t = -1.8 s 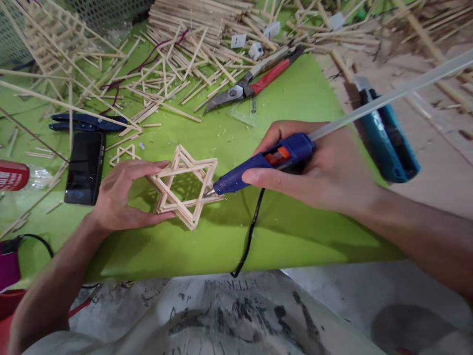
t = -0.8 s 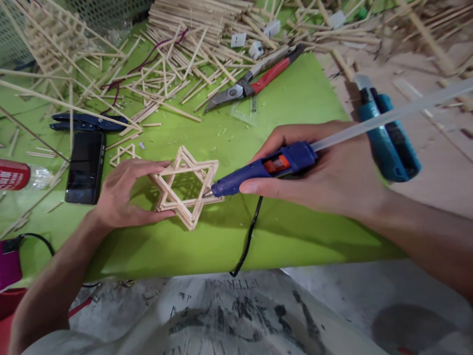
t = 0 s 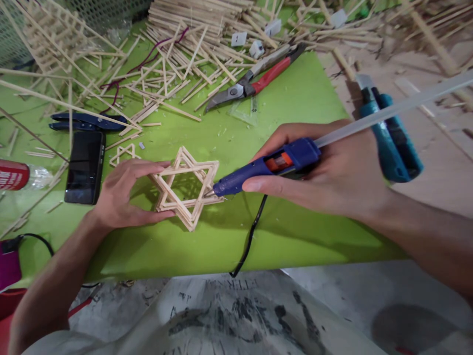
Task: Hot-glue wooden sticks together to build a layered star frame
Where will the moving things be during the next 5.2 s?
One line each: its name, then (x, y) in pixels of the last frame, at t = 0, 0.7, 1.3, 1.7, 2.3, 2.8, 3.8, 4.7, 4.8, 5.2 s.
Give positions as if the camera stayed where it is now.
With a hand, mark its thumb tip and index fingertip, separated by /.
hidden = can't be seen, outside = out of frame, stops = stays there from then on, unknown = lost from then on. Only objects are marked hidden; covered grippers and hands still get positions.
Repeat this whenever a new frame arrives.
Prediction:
blue hot glue gun: (269, 166) (270, 165) (268, 167) (268, 169) (274, 164) (267, 177) (275, 193) (270, 193) (274, 191) (274, 191)
right hand: (234, 183)/(266, 175) (237, 184)/(267, 176) (236, 185)/(261, 174) (237, 187)/(261, 176) (240, 185)/(264, 172) (235, 195)/(257, 176) (237, 217)/(252, 187) (238, 217)/(249, 195) (238, 215)/(249, 194) (238, 212)/(249, 192)

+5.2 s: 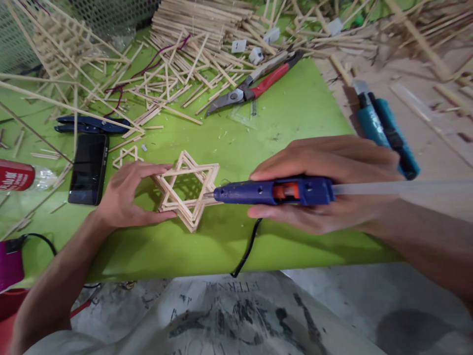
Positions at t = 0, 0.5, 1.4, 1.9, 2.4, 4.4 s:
blue hot glue gun: (274, 192) (270, 207) (277, 207) (272, 217) (275, 215) (283, 200)
right hand: (239, 212)/(249, 193) (238, 225)/(248, 205) (241, 223)/(255, 200) (250, 230)/(254, 211) (252, 227)/(256, 192) (247, 221)/(255, 185)

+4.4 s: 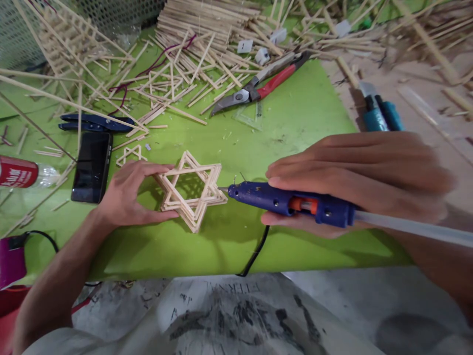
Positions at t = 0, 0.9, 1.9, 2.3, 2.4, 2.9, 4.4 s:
blue hot glue gun: (290, 202) (300, 147) (289, 156) (286, 155) (284, 152) (284, 149) (270, 165)
layered wooden star frame: (191, 190) (195, 191) (195, 189) (193, 192) (193, 193) (190, 184) (190, 201)
left hand: (178, 210)/(171, 170) (189, 237)/(171, 155) (184, 225)/(173, 154) (186, 230)/(170, 153) (185, 229)/(171, 156) (184, 206)/(172, 171) (438, 43)/(319, 120)
right hand: (253, 223)/(261, 186) (259, 161)/(286, 147) (253, 175)/(271, 158) (249, 177)/(269, 155) (251, 176)/(268, 153) (250, 175)/(268, 149) (248, 179)/(265, 150)

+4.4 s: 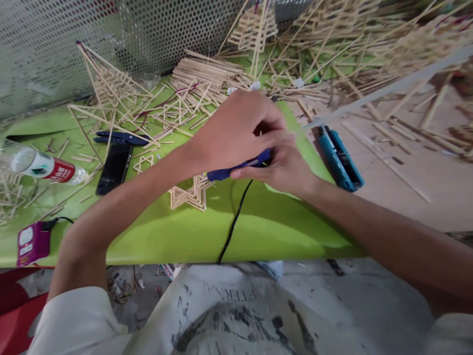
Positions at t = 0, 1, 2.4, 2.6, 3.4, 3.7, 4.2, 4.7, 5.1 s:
blue hot glue gun: (242, 167) (247, 170) (240, 207) stops
left hand: (297, 108)/(272, 140) (190, 215)/(184, 165) (195, 221)/(193, 168) stops
right hand: (227, 174)/(241, 157) (235, 181)/(228, 165) (234, 210)/(231, 200) (234, 211)/(231, 202) (233, 208)/(227, 197) (234, 209)/(231, 201) (234, 209)/(232, 200) (233, 209)/(231, 198) (232, 211)/(232, 202)

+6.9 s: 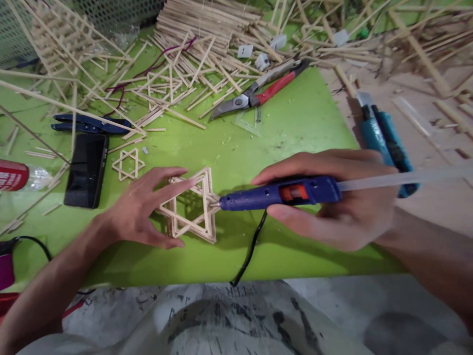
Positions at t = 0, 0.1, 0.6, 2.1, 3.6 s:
blue hot glue gun: (280, 194) (275, 192) (262, 180) (262, 180) (270, 198)
left hand: (182, 244)/(194, 181) (181, 240)/(195, 183) (176, 232)/(197, 186) stops
right hand: (259, 206)/(256, 190) (258, 203)/(255, 187) (245, 187)/(241, 182) (240, 190)/(256, 182) (249, 212)/(256, 195)

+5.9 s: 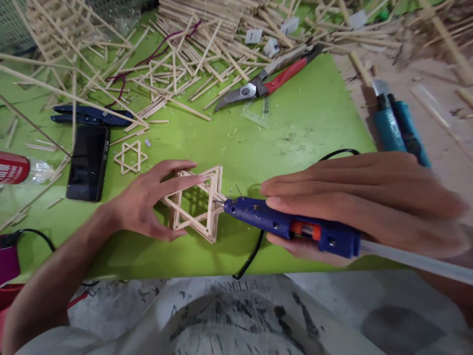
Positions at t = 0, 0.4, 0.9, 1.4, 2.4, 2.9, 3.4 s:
blue hot glue gun: (290, 226) (293, 227) (301, 220) (308, 213) (288, 128) (289, 123) (289, 120)
layered wooden star frame: (196, 203) (196, 203) (195, 203) (194, 203) (191, 189) stops
small wooden stick star: (131, 158) (131, 158) (131, 158) (131, 158) (131, 158) (131, 158) (128, 167)
left hand: (181, 227)/(203, 179) (182, 228)/(203, 178) (181, 227)/(201, 179) (182, 228)/(202, 178) (183, 234)/(174, 145) (138, 178)/(139, 157) (142, 181)/(135, 149)
right hand: (265, 234)/(264, 218) (279, 227)/(284, 193) unknown

